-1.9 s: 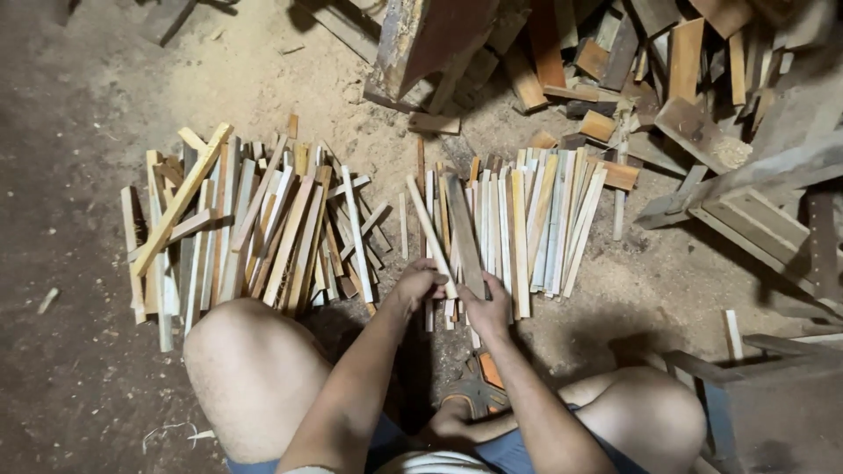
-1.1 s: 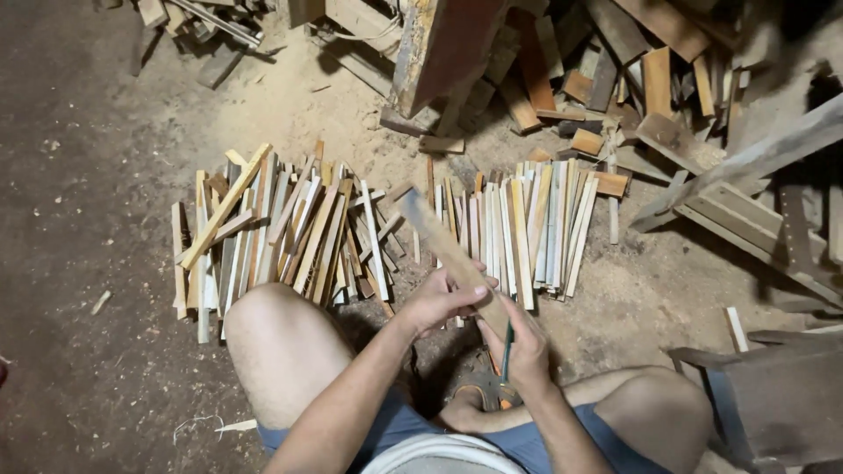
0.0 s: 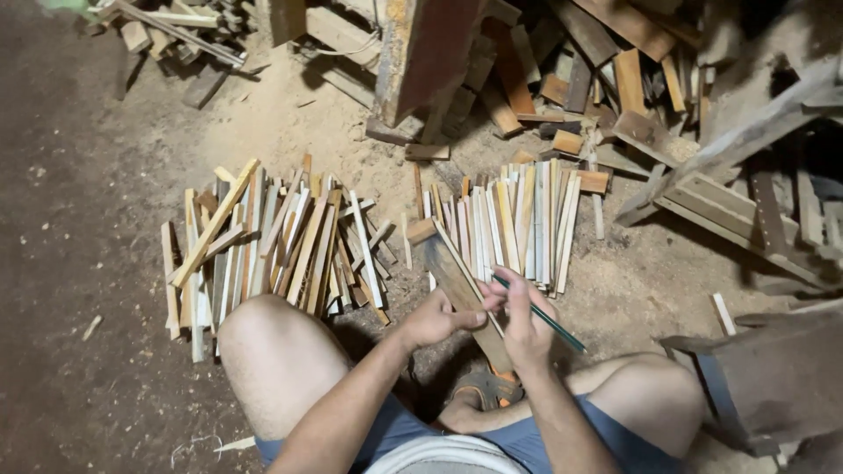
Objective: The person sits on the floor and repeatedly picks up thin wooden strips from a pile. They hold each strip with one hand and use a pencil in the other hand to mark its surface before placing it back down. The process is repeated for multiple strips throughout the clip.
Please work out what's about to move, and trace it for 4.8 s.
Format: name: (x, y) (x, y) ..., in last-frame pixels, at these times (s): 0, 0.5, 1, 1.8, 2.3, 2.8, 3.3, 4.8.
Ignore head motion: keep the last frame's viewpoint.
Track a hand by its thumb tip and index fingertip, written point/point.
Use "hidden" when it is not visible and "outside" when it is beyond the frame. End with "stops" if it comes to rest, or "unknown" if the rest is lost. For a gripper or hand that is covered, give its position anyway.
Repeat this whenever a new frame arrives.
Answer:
wooden template board with end block: (461, 296) (444, 286) (412, 255) (462, 305) (431, 264) (460, 258) (490, 264) (438, 242)
green pencil: (540, 313) (520, 322) (531, 308) (505, 275) (536, 308) (515, 291) (528, 284) (476, 290)
cream wooden strip: (468, 276) (448, 269) (422, 241) (472, 287) (443, 256) (474, 225) (517, 232) (521, 237)
left hand: (476, 322)/(478, 300) (471, 309)/(473, 282) (448, 272)/(449, 245) (477, 332)/(478, 306) (458, 280)/(458, 255) (463, 259)/(456, 251) (485, 272)/(482, 256) (382, 294)/(366, 294)
right hand: (518, 277)/(494, 266) (487, 294)/(471, 299) (496, 285)/(482, 292) (480, 240)/(453, 245) (503, 276)/(493, 278) (489, 274)/(490, 270) (525, 273)/(531, 264) (441, 288)/(458, 274)

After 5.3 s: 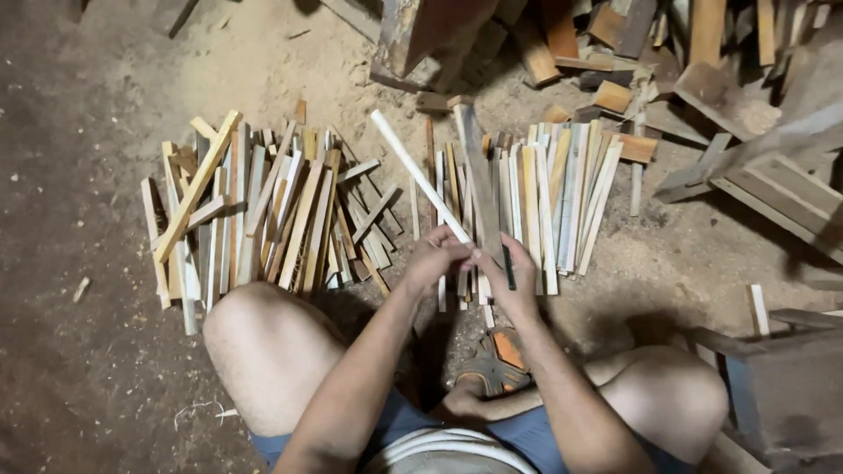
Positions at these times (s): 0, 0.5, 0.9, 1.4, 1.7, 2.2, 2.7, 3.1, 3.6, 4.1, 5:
wooden template board with end block: (481, 191) (490, 230) (440, 256) (440, 263) (438, 261) (465, 292) (464, 271) (424, 253) (470, 290) (441, 265) (488, 266)
green pencil: (508, 266) (530, 332) (511, 337) (512, 339) (513, 345) (533, 304) (560, 316) (578, 318) (541, 292) (568, 314) (567, 264)
white wooden strip: (421, 179) (437, 231) (455, 251) (450, 244) (455, 252) (484, 277) (479, 257) (432, 237) (485, 271) (453, 246) (551, 205)
left hand: (467, 248)/(460, 240) (482, 264)/(477, 246) (487, 302)/(494, 275) (488, 295)/(488, 265) (487, 296)/(488, 267) (506, 340)/(499, 340) (501, 319)/(505, 289) (466, 271)/(461, 243) (504, 334)/(506, 313) (478, 292)/(482, 263) (506, 269)/(496, 249)
right hand: (465, 252)/(491, 234) (505, 303)/(528, 271) (489, 320)/(505, 291) (488, 316)/(500, 294) (489, 319)/(515, 285) (503, 260)/(470, 257) (520, 275)/(497, 278) (558, 294)/(543, 298) (511, 241)/(472, 243) (538, 284)/(517, 294) (556, 257)/(570, 247)

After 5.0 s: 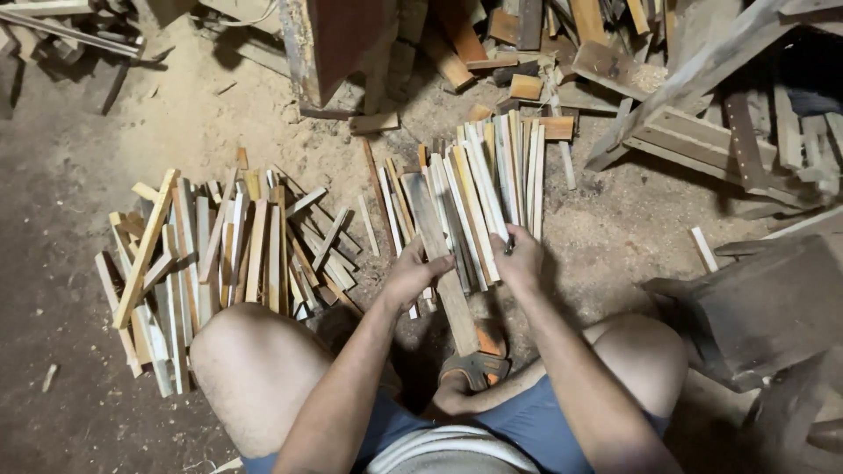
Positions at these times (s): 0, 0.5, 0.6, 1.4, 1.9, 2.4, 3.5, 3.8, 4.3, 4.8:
wooden template board with end block: (439, 261) (464, 259) (461, 257) (392, 231) (396, 224) (411, 208) (357, 279) (358, 282) (363, 288) (421, 309)
green pencil: (510, 244) (506, 249) (505, 246) (438, 275) (441, 266) (453, 262) (445, 331) (446, 331) (472, 334) (457, 296)
gray-brown wooden strip: hidden hidden hidden hidden (320, 239) (333, 209) (365, 265) (366, 268) (373, 274) (432, 290)
left hand: (454, 260)/(443, 244) (468, 263)/(464, 243) (463, 262)/(462, 241) (345, 247)/(339, 251) (326, 255)/(323, 256) (341, 217)/(337, 214) (421, 305)/(415, 281) (415, 307)/(409, 281) (418, 309)/(415, 283) (450, 346)/(453, 320)
right hand: (497, 239)/(510, 228) (514, 231)/(508, 226) (518, 230)/(511, 222) (414, 285)/(424, 261) (411, 275)/(424, 255) (415, 268)/(438, 247) (421, 327)/(428, 299) (424, 325)/(431, 299) (451, 308)/(456, 278) (428, 263)/(396, 265)

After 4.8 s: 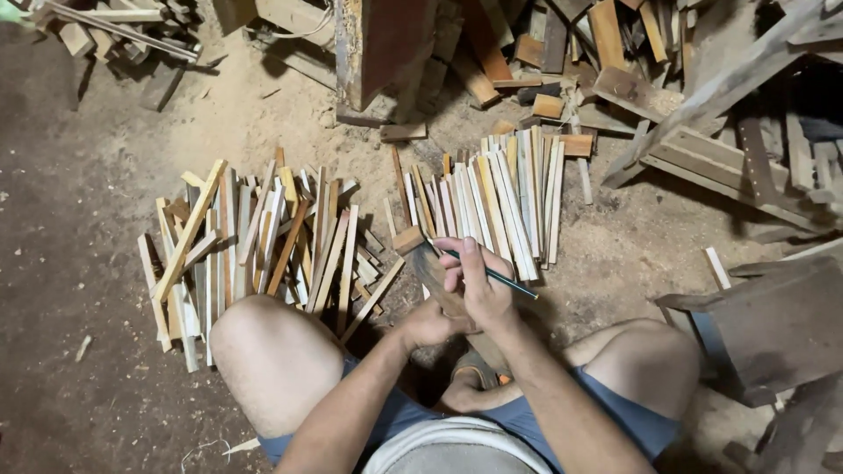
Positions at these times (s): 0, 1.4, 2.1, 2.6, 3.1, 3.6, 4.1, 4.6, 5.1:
wooden template board with end block: (448, 296) (434, 277) (408, 261) (420, 258) (443, 253) (491, 242) (483, 241) (432, 221) (422, 222)
green pencil: (491, 273) (540, 291) (520, 299) (505, 303) (512, 285) (530, 249) (526, 247) (472, 275) (464, 267)
gray-brown wooden strip: (460, 279) (448, 271) (418, 250) (429, 246) (478, 224) (527, 192) (529, 194) hidden hidden
tan wooden strip: (373, 300) (373, 300) (373, 300) (373, 300) (373, 300) (373, 300) (373, 300) (373, 300) (384, 285)
left hand: (473, 334)/(478, 310) (476, 308)/(481, 283) (454, 286)/(460, 259) (458, 280)/(458, 246) (459, 255)/(448, 241) (493, 239)/(489, 227) (491, 240)/(486, 229) (431, 225)/(433, 224) (352, 265)/(353, 267)
right hand: (467, 238)/(436, 241) (516, 254)/(487, 267) (495, 270)/(473, 285) (478, 277)/(476, 268) (487, 268)/(494, 262) (542, 232)/(540, 226) (522, 233)/(533, 226) (445, 274)/(462, 253) (437, 272)/(451, 252)

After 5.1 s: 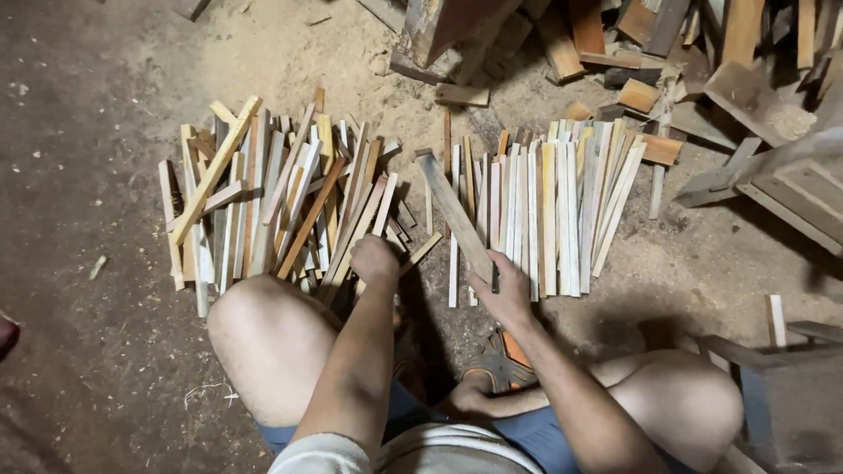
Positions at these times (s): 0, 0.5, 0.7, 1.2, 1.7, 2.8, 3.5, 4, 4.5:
wooden template board with end block: (456, 217) (478, 200) (492, 194) (513, 214) (438, 255) (463, 283) (476, 293) (467, 273) (415, 253)
green pencil: (495, 276) (507, 274) (525, 279) (551, 304) (510, 326) (564, 332) (536, 303) (552, 306) (584, 310)
tan wooden strip: (402, 269) (423, 201) (432, 190) (428, 231) (449, 248) (472, 276) (490, 278) (480, 265) (429, 246)
left hand: (371, 243)/(371, 245) (429, 218)/(426, 220) (444, 217)/(450, 207) (451, 249)/(454, 230) (484, 293)/(482, 262) (494, 317)/(497, 287) (502, 331)/(509, 303) (499, 318)/(504, 292) (459, 276)/(458, 245)
right hand: (464, 278)/(483, 255) (474, 265)/(495, 248) (482, 267)/(504, 249) (501, 296)/(528, 266) (483, 309)/(496, 286) (553, 302)/(534, 279) (514, 266)/(483, 255) (516, 269)/(493, 274) (566, 285)/(543, 288)

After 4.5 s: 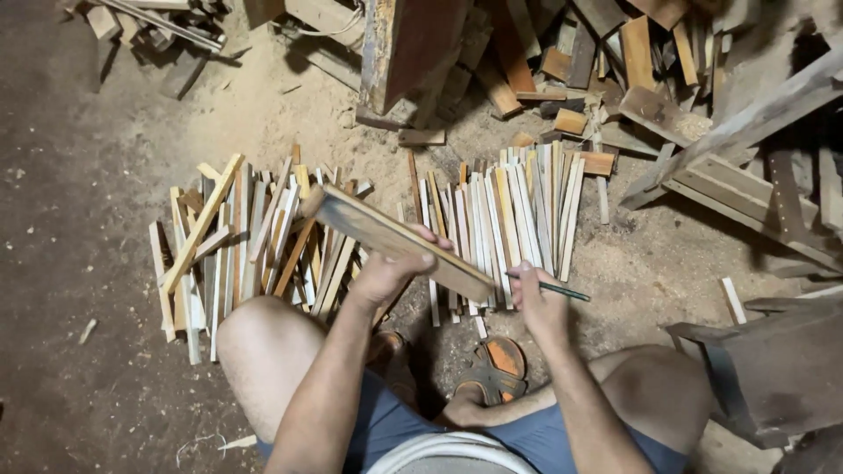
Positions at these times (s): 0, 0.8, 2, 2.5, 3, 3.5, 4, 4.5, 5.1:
wooden template board with end block: (399, 244) (418, 256) (455, 271) (437, 229) (479, 227) (466, 221) (471, 226) (417, 250) (412, 254)
green pencil: (548, 287) (527, 301) (491, 274) (468, 288) (503, 281) (493, 280) (499, 308) (477, 316) (475, 317)
tan wooden strip: (410, 233) (430, 243) (482, 239) (472, 237) hidden hidden hidden hidden hidden
yellow-brown wooden strip: (391, 297) (391, 297) (391, 297) (395, 298) (398, 299) (419, 229) (419, 237) stops
left hand: (437, 259)/(434, 235) (459, 278)/(463, 255) (459, 270)/(453, 261) (450, 241)/(446, 234) (397, 305)/(391, 307) (421, 231)/(421, 239) (444, 260)/(446, 245) (473, 281)/(468, 254) (462, 276)/(459, 254)
right hand: (530, 267)/(512, 274) (496, 276)/(478, 292) (486, 259)/(493, 256) (440, 288)/(460, 269) (471, 279)/(496, 265) (466, 274)/(489, 263) (470, 297)/(496, 266) (460, 307)/(472, 280) (461, 307)/(469, 280)

